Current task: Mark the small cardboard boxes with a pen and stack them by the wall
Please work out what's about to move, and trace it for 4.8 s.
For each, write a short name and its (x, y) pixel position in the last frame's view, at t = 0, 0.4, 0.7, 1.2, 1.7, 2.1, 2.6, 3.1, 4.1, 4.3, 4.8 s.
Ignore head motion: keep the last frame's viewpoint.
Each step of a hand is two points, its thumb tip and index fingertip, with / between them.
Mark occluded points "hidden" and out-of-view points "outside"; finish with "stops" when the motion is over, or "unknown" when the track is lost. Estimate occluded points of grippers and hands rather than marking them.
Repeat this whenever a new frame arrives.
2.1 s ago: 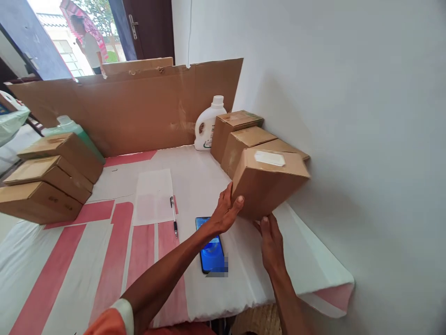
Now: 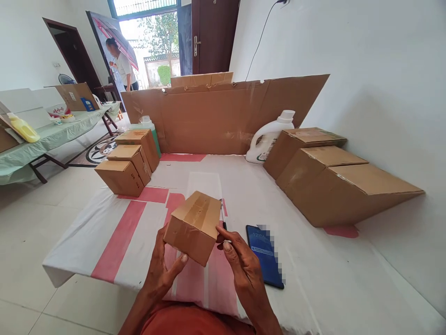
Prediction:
narrow cardboard box with white label: (194, 227) (182, 221) (170, 215) (163, 254) (180, 266) (185, 270) (186, 267) (185, 274) stops
black and clear pen: (223, 216) (223, 216) (223, 216) (223, 216) (223, 216) (223, 216) (249, 210) (208, 232) (219, 216) (214, 224) (214, 224)
left hand: (184, 251)/(173, 225) (169, 250)/(162, 224) (170, 240)/(135, 215) (147, 213)/(157, 196) (170, 219)/(174, 209) (179, 228)/(182, 215) (189, 245)/(187, 214) (189, 249)/(187, 214) (182, 241)/(180, 213) (181, 240)/(179, 213) (182, 245)/(180, 215)
right hand: (224, 242)/(215, 225) (204, 240)/(194, 216) (174, 229)/(174, 202) (174, 234)/(178, 234) (179, 223)/(178, 211) (214, 212)/(215, 209) (231, 207)/(230, 213) (195, 228)/(191, 227) (226, 229)/(226, 228) (248, 250)/(266, 249) (254, 256)/(255, 257)

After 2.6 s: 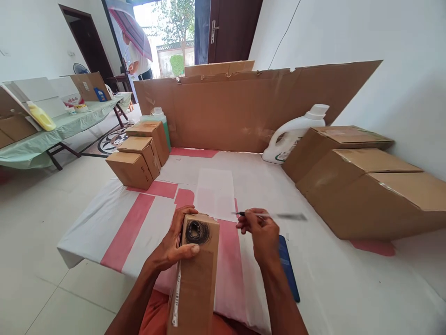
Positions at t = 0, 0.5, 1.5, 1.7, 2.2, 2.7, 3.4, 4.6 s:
narrow cardboard box with white label: (196, 272) (195, 278) (192, 274) (190, 277) (191, 277) (180, 290) (181, 273) (168, 261)
black and clear pen: (268, 216) (237, 248) (232, 220) (238, 226) stops
smartphone: (289, 268) (289, 268) (289, 268) (275, 257) (274, 272) (209, 268) (255, 239) (280, 252)
left hand: (201, 249)/(199, 214) (200, 252)/(198, 214) (193, 243)/(190, 213) (192, 242)/(189, 212) (192, 247)/(190, 214) (196, 244)/(194, 213) (175, 240)/(175, 212) (144, 263)/(167, 246)
right hand: (246, 210)/(244, 216) (208, 232)/(204, 230) (237, 231)/(237, 230) (260, 256)/(281, 257) (269, 265)/(268, 264) (231, 260)/(192, 262) (265, 232)/(250, 235) (189, 307)/(188, 249)

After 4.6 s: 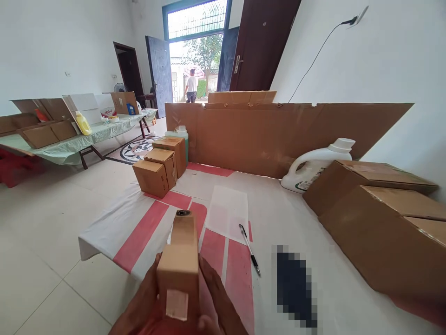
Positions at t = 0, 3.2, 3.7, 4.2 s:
narrow cardboard box with white label: (180, 265) (142, 181) stops
wide cardboard box with torn corner: (422, 261) (421, 259) (233, 208) (190, 214)
right hand: (196, 316)/(198, 259) outside/(405, 264) (249, 219)/(233, 208) (216, 251)/(221, 229)

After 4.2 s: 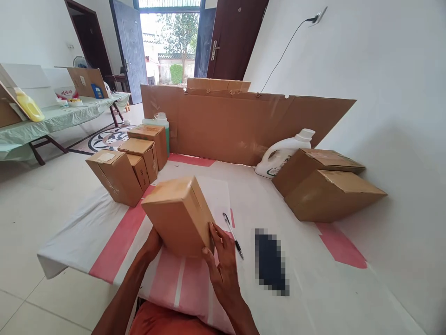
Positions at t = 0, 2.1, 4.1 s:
wide cardboard box with torn corner: (179, 217) (225, 312) (214, 309)
black and clear pen: (233, 234) (233, 234) (315, 234)
left hand: (164, 220)/(171, 216) (222, 329)/(219, 287) (198, 292)/(186, 239)
right hand: (206, 247)/(209, 224) (239, 320)/(249, 278) (282, 219)/(272, 225)

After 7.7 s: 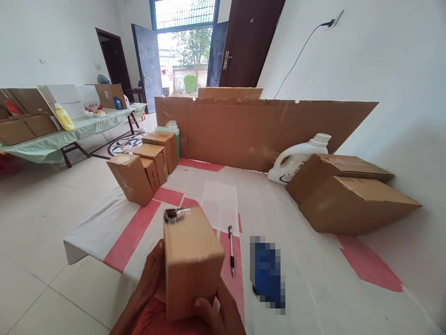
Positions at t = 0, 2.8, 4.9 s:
wide cardboard box with torn corner: (191, 262) (117, 198) (117, 198)
plain taped cardboard box: (355, 205) (355, 205) (202, 214)
left hand: (166, 243)/(177, 243) (293, 197)/(278, 190) (188, 247)/(183, 222)
right hand: (203, 290)/(201, 272) (415, 236)/(359, 225) unknown

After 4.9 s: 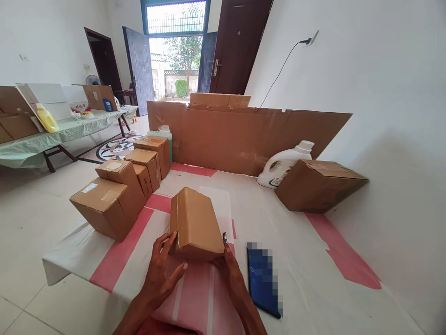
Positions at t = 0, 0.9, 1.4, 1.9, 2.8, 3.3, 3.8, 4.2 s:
plain taped cardboard box: (196, 223) (192, 241) (189, 289) (186, 303) (194, 304) (195, 308) stops
black and clear pen: (225, 237) (225, 237) (225, 237) (225, 237) (225, 237) (255, 251) (256, 279) (251, 231)
left hand: (182, 260)/(176, 233) (163, 244)/(166, 227) (176, 262)/(176, 246) (178, 261)/(166, 230) (205, 273)/(202, 253) (209, 275)/(202, 255) (209, 273)/(201, 253) (206, 271)/(199, 252)

